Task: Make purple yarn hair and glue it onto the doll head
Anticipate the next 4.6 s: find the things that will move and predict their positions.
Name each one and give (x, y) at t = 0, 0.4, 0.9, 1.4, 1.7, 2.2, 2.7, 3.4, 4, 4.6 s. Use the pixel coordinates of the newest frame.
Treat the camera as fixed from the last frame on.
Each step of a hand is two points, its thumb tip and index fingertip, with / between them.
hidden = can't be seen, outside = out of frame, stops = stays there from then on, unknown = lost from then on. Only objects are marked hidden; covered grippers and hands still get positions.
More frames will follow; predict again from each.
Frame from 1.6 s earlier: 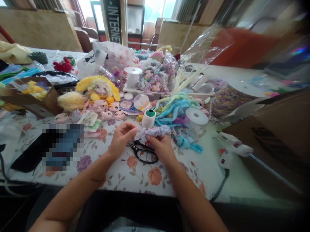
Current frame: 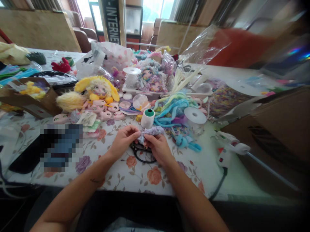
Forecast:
purple fluffy yarn hair piece: (150, 133) (150, 134) (151, 133) (142, 141) (139, 140) (109, 119) (114, 122) (114, 127) stops
black scissors: (141, 153) (141, 153) (141, 153) (141, 153) (141, 153) (137, 148) (163, 150) (158, 136) (167, 145) (167, 145)
white thread spool with green core: (148, 118) (148, 118) (148, 118) (148, 118) (148, 118) (148, 118) (148, 118) (148, 118) (150, 114) (163, 123)
left hand: (142, 132)/(139, 134) (145, 139)/(145, 133) (143, 147)/(143, 138) (142, 141)/(142, 144) (137, 141)/(136, 142) (105, 111)/(106, 110) (113, 114)/(112, 113) (118, 120)/(116, 121) (119, 118)/(117, 111) (115, 112)/(110, 120)
right hand: (143, 134)/(144, 140) (135, 144)/(138, 145) (151, 130)/(147, 128) (146, 133)/(148, 132) (152, 127)/(148, 134) (140, 153)/(140, 146) (164, 153)/(163, 148) (157, 133)/(159, 125) (151, 114)/(153, 108) (171, 116)/(169, 115)

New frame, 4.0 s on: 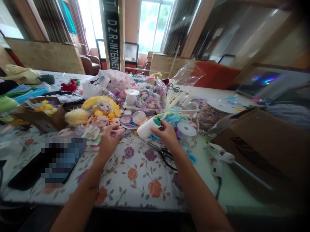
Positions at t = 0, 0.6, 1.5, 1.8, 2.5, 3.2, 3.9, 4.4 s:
white thread spool with green core: (149, 128) (160, 135) (161, 130) (164, 127) (157, 137) (159, 139) (157, 139) (111, 94)
left hand: (123, 131)/(120, 125) (120, 126)/(116, 133) (155, 142)/(149, 125) (153, 134)/(150, 140) (152, 137)/(147, 143) (155, 149)/(150, 156) (151, 145)/(154, 131) (115, 101)/(110, 91)
right hand: (150, 128)/(151, 123) (166, 129)/(165, 128) (169, 131)/(168, 129) (171, 130)/(169, 129) (159, 139)/(163, 137) (167, 134)/(162, 135) (154, 139)/(161, 137) (153, 142)/(157, 134)

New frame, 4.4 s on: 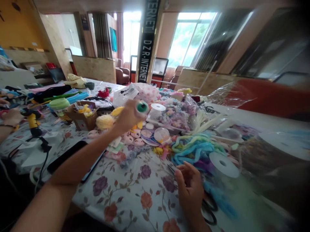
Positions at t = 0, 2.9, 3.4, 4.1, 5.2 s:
doll head with clear dome and yellow trim: (162, 135) (162, 135) (162, 135) (164, 134) (166, 164)
right hand: (177, 171)/(182, 162) (171, 168)/(168, 164) (168, 168)/(164, 164) (164, 169)/(160, 163) (162, 175)/(169, 154)

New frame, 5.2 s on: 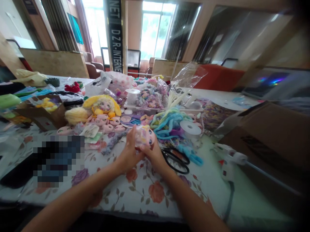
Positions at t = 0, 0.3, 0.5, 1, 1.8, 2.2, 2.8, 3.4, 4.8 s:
purple fluffy yarn hair piece: (112, 143) (112, 143) (112, 143) (112, 143) (142, 136) (152, 138) (135, 139) (131, 140) (134, 135)
doll head with clear dome and yellow trim: (144, 137) (150, 138) (138, 141) (100, 118) (104, 117) (133, 139) (138, 148) (136, 146) (140, 147)
left hand: (146, 148)/(136, 125) (139, 142)/(139, 126) (136, 140)/(134, 126) (91, 112)/(99, 110) (94, 113)/(100, 109) (135, 142)/(134, 129) (141, 148)/(143, 143) (140, 152)/(142, 142) (125, 139)/(128, 124)
right hand: (141, 145)/(146, 128) (141, 147)/(151, 126) (137, 153)/(145, 128) (131, 137)/(127, 133) (151, 131)/(147, 130) (163, 133)/(166, 134) (145, 140)/(149, 141) (148, 143)/(141, 136) (138, 154)/(143, 133)

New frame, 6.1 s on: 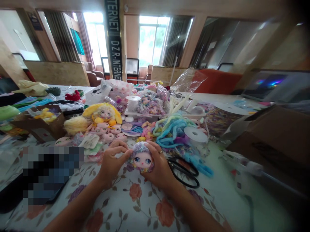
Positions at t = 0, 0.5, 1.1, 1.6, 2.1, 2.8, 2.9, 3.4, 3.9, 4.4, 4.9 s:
purple fluffy yarn hair piece: (139, 148) (140, 149) (137, 158) (143, 154) (155, 147) (136, 160) (137, 161) (139, 156) (140, 147) (138, 142) (136, 146)
doll head with clear dome and yellow trim: (142, 158) (143, 158) (139, 158) (132, 148) (134, 151) (140, 162) (139, 162) (138, 161) (138, 157) (136, 152) (135, 150)
left hand: (132, 149)/(130, 157) (133, 150)/(131, 148) unknown
right hand: (144, 167)/(144, 144) (141, 167)/(146, 144) (142, 166)/(144, 147) (147, 150)/(147, 160) (156, 148)/(154, 146) (148, 157)/(145, 154) (147, 157)/(144, 154) (150, 153)/(148, 151) (151, 149)/(151, 152) (150, 150)/(149, 152) (148, 155)/(147, 150)

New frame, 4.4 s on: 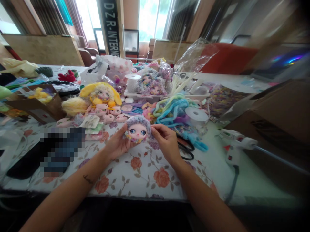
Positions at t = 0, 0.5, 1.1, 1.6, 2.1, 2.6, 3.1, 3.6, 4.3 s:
purple fluffy yarn hair piece: (139, 121) (137, 124) (138, 122) (133, 116) (134, 115) (137, 120) (149, 128) (155, 124) (142, 134)
doll head with clear dome and yellow trim: (138, 131) (136, 128) (136, 130) (133, 125) (134, 124) (136, 128) (133, 128) (131, 120) (121, 124)
left hand: (128, 123)/(136, 125) (131, 129)/(131, 118) (129, 124)/(134, 121) (123, 121)/(132, 117) (124, 120)/(135, 120) (130, 124)/(136, 121) (139, 136)/(130, 117) (137, 125)/(127, 110) (139, 133)/(139, 137)
right hand: (151, 128)/(150, 130) (149, 132)/(148, 128) (138, 139)/(144, 125) (137, 141)/(143, 119) (138, 140)/(144, 121) (145, 131)/(145, 127) (157, 128)/(157, 127) (159, 122)/(159, 125) (142, 142)/(143, 138)

